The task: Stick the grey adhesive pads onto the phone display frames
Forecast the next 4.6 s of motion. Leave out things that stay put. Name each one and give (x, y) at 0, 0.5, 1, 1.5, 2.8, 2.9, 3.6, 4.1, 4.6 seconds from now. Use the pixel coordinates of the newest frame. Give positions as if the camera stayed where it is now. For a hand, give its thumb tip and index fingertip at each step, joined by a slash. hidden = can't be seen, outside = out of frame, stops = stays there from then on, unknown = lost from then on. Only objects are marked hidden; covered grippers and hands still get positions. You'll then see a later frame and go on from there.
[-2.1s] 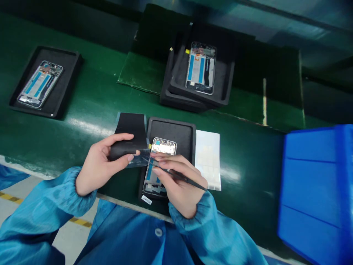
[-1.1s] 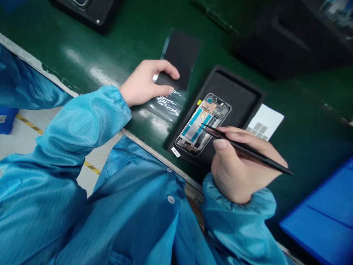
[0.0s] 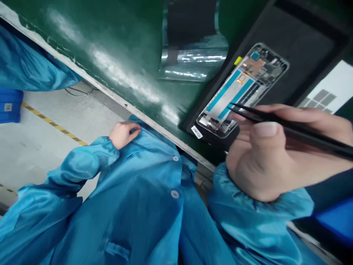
black tweezers: (292, 131) (308, 149) (311, 145) (280, 159) outside outside (347, 82) stops
left hand: (139, 131)/(141, 132) (144, 128)/(142, 129) (141, 127)/(140, 128) (186, 148)/(212, 153) (207, 46)/(235, 27) (217, 50)/(250, 26) (244, 74)/(269, 53) (245, 73)/(264, 55) (240, 75)/(266, 53)
right hand: (261, 124)/(292, 110) (261, 132)/(285, 124) (259, 134)/(294, 125) (264, 152)/(250, 148) outside outside/(349, 80) (300, 70)/(311, 70) (293, 73)/(308, 70) (293, 73)/(310, 70)

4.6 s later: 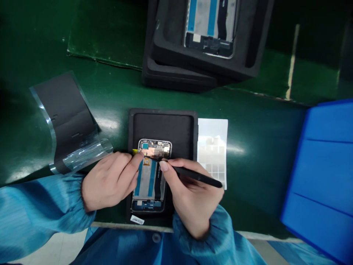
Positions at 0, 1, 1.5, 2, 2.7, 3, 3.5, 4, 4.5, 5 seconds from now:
black tweezers: (186, 172) (186, 173) (234, 194) (317, 198) (265, 148) (264, 149) (263, 148) (280, 153) (250, 193) (214, 214)
small grey adhesive pad: hidden hidden hidden hidden hidden hidden hidden (229, 145) (187, 192) (156, 210)
left hand: (136, 169)/(142, 152) (134, 170)/(146, 156) (132, 172)/(146, 155) (132, 175)/(133, 162) (218, 162)/(218, 137) (212, 162)/(216, 136) (211, 162)/(215, 136) (217, 160)/(220, 134) (133, 224)/(131, 201) (153, 204)/(148, 201)
right hand: (162, 164)/(168, 162) (161, 164)/(167, 163) (197, 175)/(211, 176) (280, 178)/(292, 179) (244, 145)/(244, 139) (242, 147)/(241, 141) (241, 146)/(241, 140) (255, 148)/(259, 142) (211, 189)/(219, 183) (180, 211)/(186, 203)

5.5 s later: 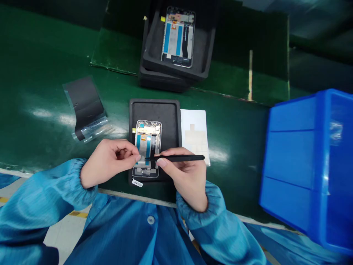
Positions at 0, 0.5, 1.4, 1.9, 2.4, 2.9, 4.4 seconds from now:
black tweezers: (176, 158) (177, 145) (173, 140) stops
small grey adhesive pad: (141, 159) (145, 142) (145, 137) stops
left hand: (140, 156)/(137, 160) (132, 148)/(135, 143) (136, 150)/(139, 138) (135, 151)/(139, 139) (135, 151)/(138, 139) (135, 151)/(138, 139) (137, 153)/(144, 137)
right hand: (157, 159)/(162, 154) (158, 141)/(163, 141) (156, 137)/(160, 136) stops

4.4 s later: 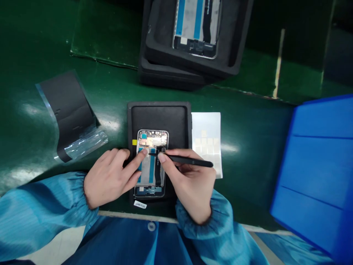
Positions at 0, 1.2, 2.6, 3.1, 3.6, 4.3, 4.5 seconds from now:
black tweezers: (182, 160) (187, 160) (252, 226) (274, 173) (276, 197) (278, 223) (281, 182)
black tray with phone display frame: (159, 152) (159, 152) (158, 149) (20, 104) (8, 105) (3, 95) (3, 95)
black tray with phone display frame: (199, 28) (199, 28) (199, 28) (199, 28) (169, 99) (147, 155) (161, 154)
left hand: (137, 170)/(144, 150) (136, 170)/(144, 155) (117, 190)/(115, 168) unknown
right hand: (161, 154)/(166, 152) (166, 153)/(170, 152) (237, 221)/(227, 200) (255, 163)/(239, 151) unknown

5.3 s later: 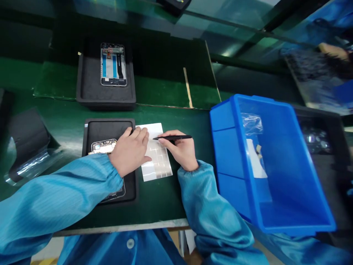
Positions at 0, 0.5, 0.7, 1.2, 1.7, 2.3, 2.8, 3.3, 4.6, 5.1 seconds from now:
black tweezers: (173, 138) (172, 137) (179, 137) (152, 164) (131, 167) (129, 155) (125, 158) stops
small grey adhesive pad: hidden (152, 141) (153, 140) (118, 171) (100, 171) (102, 160) stops
left hand: (150, 156)/(149, 132) (151, 156)/(148, 132) (151, 156)/(148, 133) (117, 171)/(117, 169) (97, 171)/(98, 172) (89, 172)/(91, 165) (95, 173)/(96, 166) stops
right hand: (159, 139)/(161, 135) (160, 138)/(163, 135) (164, 138)/(168, 135) (131, 167)/(138, 161) (112, 172)/(120, 164) (111, 156)/(117, 154) (110, 160)/(112, 156) stops

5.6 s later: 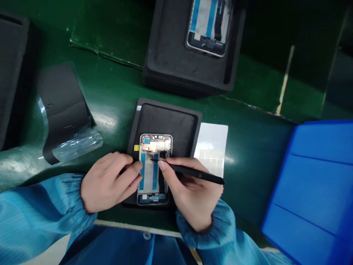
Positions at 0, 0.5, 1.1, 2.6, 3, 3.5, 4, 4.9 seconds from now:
left hand: (138, 173)/(139, 164) (138, 173)/(139, 164) (138, 173)/(139, 165) (138, 173)/(139, 164) (138, 174)/(144, 159) (140, 176)/(147, 155) (139, 173)/(150, 154) (137, 172)/(147, 154)
right hand: (161, 163)/(167, 162) (162, 164)/(168, 161) (162, 165)/(168, 162) (161, 162)/(167, 160) (161, 163)/(167, 161) (160, 164)/(166, 161) (168, 161)/(174, 159) (173, 164)/(174, 158)

